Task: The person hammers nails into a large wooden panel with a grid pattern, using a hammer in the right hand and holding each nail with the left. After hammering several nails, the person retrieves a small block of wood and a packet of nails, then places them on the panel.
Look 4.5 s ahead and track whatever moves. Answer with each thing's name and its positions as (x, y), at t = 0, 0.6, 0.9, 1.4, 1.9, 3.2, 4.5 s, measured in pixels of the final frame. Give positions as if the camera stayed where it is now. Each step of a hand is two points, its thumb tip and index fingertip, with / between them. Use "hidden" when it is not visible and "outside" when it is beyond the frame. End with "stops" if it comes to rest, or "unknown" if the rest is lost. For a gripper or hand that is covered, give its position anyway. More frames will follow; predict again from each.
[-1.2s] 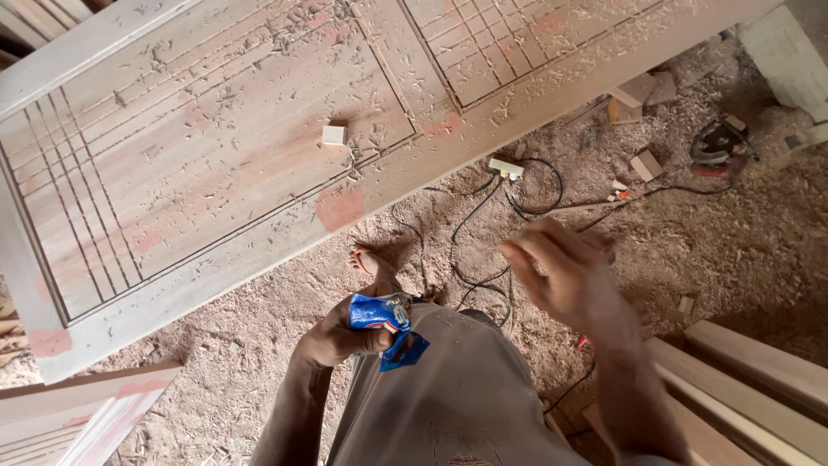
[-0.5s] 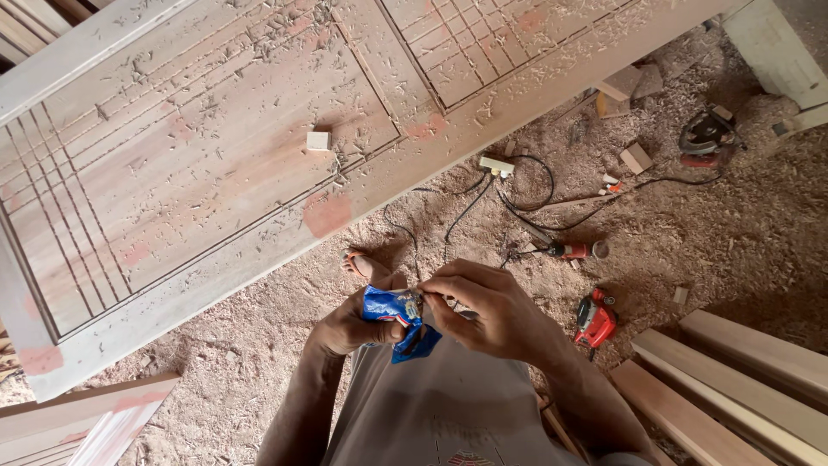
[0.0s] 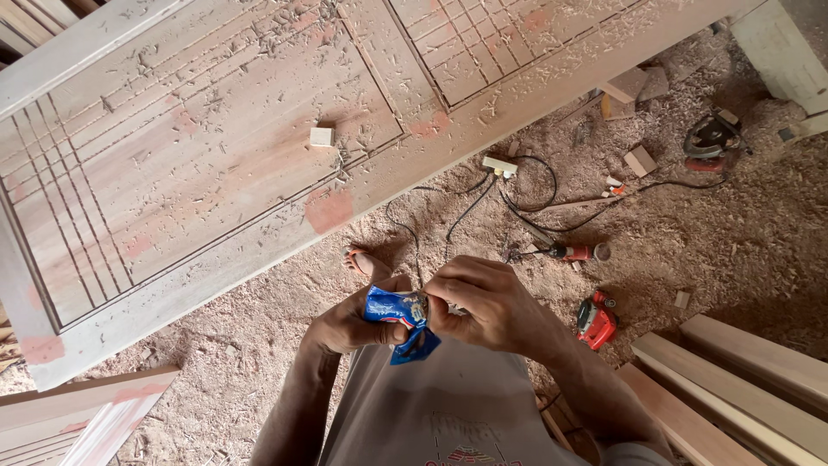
blue plastic nail packet: (402, 321) (379, 327) (381, 317) (386, 296) (400, 280) (325, 300) (207, 291)
left hand: (407, 335)/(403, 319) (380, 343)/(384, 325) (379, 330)/(391, 311) (394, 327)/(402, 276) (414, 298)/(426, 289) (351, 304)/(342, 289) (228, 274)/(220, 273)
right hand: (431, 303)/(429, 294) (554, 219)/(550, 205) (556, 231)/(543, 224) (574, 217)/(577, 205) (577, 248)/(577, 225) (361, 282)/(336, 276) (371, 177)/(356, 141)

